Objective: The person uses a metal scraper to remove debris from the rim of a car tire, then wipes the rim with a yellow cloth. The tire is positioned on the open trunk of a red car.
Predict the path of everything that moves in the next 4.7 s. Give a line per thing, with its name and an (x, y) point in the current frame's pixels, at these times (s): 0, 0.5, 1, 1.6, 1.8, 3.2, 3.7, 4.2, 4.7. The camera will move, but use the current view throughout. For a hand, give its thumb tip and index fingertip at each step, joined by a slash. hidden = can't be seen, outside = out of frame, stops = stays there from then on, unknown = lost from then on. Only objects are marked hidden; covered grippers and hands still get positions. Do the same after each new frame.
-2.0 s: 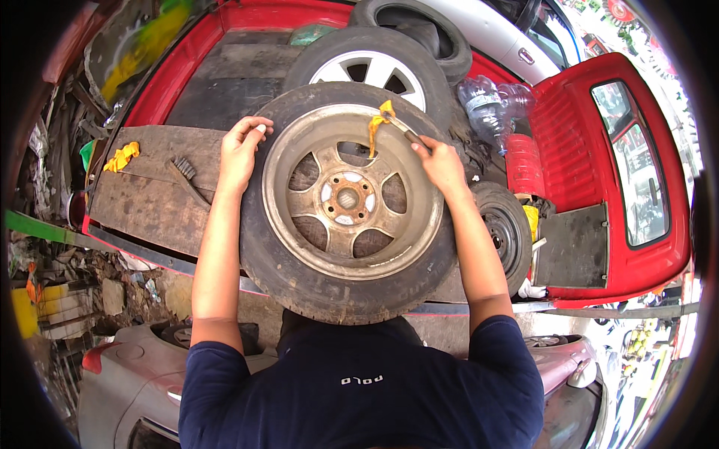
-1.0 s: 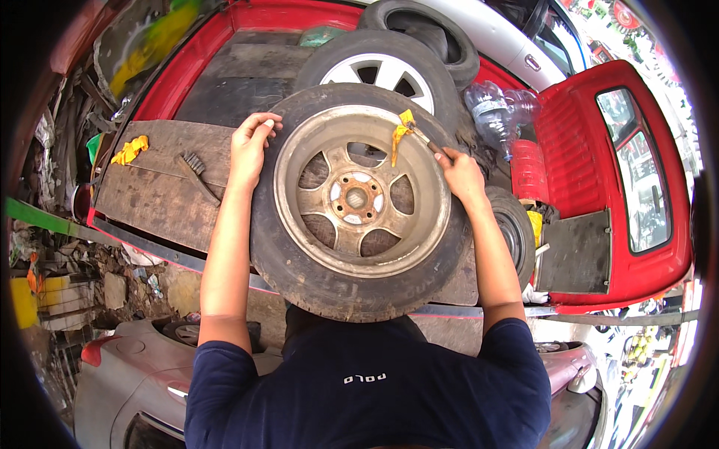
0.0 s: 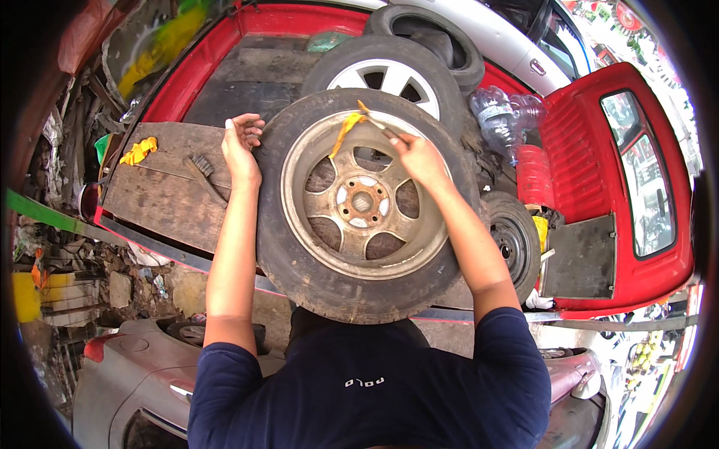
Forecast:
metal scraper with wooden handle: (388, 131) (368, 136) (349, 142) (353, 139) (384, 133) (341, 144) (360, 137) (390, 136) (455, 186)
dirty yellow cloth strip: (349, 123) (337, 124) (329, 129) (332, 125) (355, 121) (324, 124) (336, 123) (366, 123) (430, 169)
left hand: (227, 119)/(255, 115) (229, 118)/(257, 114) (231, 116)/(258, 114) (233, 116)/(259, 114) (233, 117)/(259, 115) (241, 114)/(264, 113) (244, 113)/(267, 113) (252, 112)/(270, 114) (261, 114)/(276, 117)
right hand: (392, 140)/(396, 138) (375, 145)/(379, 143) (356, 151)/(359, 149) (362, 145)/(364, 148) (389, 138)/(391, 141) (347, 149)/(348, 152) (363, 150)/(369, 143) (393, 148)/(399, 142) (458, 194)/(463, 188)

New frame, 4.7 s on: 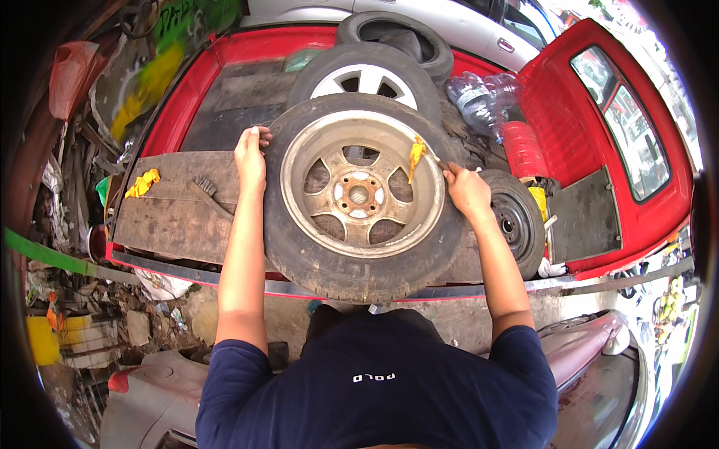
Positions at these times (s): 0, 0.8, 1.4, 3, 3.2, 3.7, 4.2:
metal scraper with wooden handle: (442, 165) (443, 163) (456, 197) (459, 204) (453, 186) (460, 202) (461, 215)
dirty yellow cloth strip: (416, 154) (416, 155) (427, 183) (426, 190) (424, 177) (428, 187) (431, 197)
left hand: (253, 129)/(267, 130) (272, 130)/(281, 138) (272, 136)/(272, 152) (275, 137)/(275, 152) (278, 137)/(278, 153) (291, 146)/(286, 159) (331, 188)/(327, 191)
right hand: (445, 172)/(450, 166) (447, 171)/(450, 167) (463, 206)/(465, 197) (464, 215)/(463, 199) (458, 201)/(458, 185) (464, 215)/(464, 199) (465, 230)/(466, 212)

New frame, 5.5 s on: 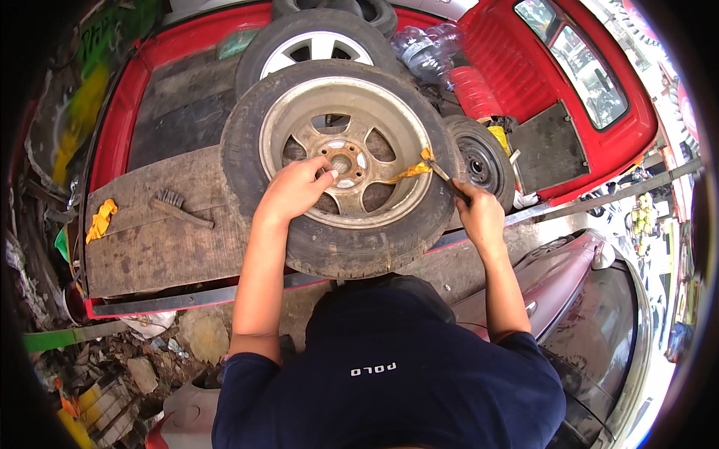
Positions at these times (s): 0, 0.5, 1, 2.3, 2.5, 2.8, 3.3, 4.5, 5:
metal scraper with wooden handle: (448, 181) (450, 179) (441, 144) (441, 152) (448, 177) (449, 169) (452, 184) (451, 176) (451, 195)
dirty yellow cloth strip: (416, 169) (418, 164) (410, 137) (413, 140) (418, 160) (415, 161) (416, 169) (416, 169) (416, 183)
right hand: (457, 198)/(455, 180) (456, 197)/(455, 177) (451, 162)/(448, 146) (448, 167)/(449, 154) (454, 189)/(454, 177) (454, 181)/(455, 169) (460, 191)/(460, 183) (461, 182)/(460, 175) (461, 202)/(460, 195)

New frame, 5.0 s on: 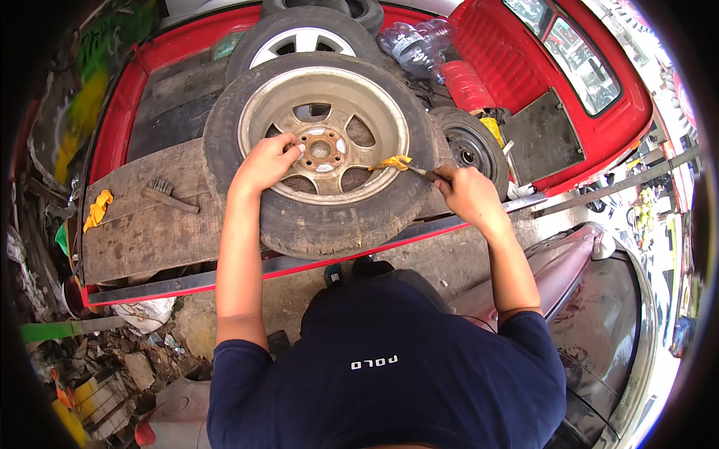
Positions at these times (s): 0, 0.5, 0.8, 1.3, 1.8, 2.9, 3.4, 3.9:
metal scraper with wooden handle: (428, 174) (430, 149) (432, 166) (422, 164) (401, 169) (416, 178) (445, 167) (462, 170)
dirty yellow cloth strip: (392, 163) (395, 138) (391, 155) (382, 143) (359, 146) (360, 140) (339, 135) (293, 140)
left hand: (301, 147)/(296, 148) (300, 147)/(296, 148) (300, 148)/(295, 149) (302, 149)/(298, 148) (332, 157)/(337, 144) (326, 138)/(317, 136) (309, 141)/(301, 138) (266, 139)/(258, 140)
right hand: (439, 180)/(438, 174) (439, 159)/(439, 153) (443, 173)/(442, 165) (429, 179)/(431, 160) (406, 188)/(407, 165) (437, 189)/(418, 179) (466, 174)/(453, 168) (472, 177)/(466, 168)

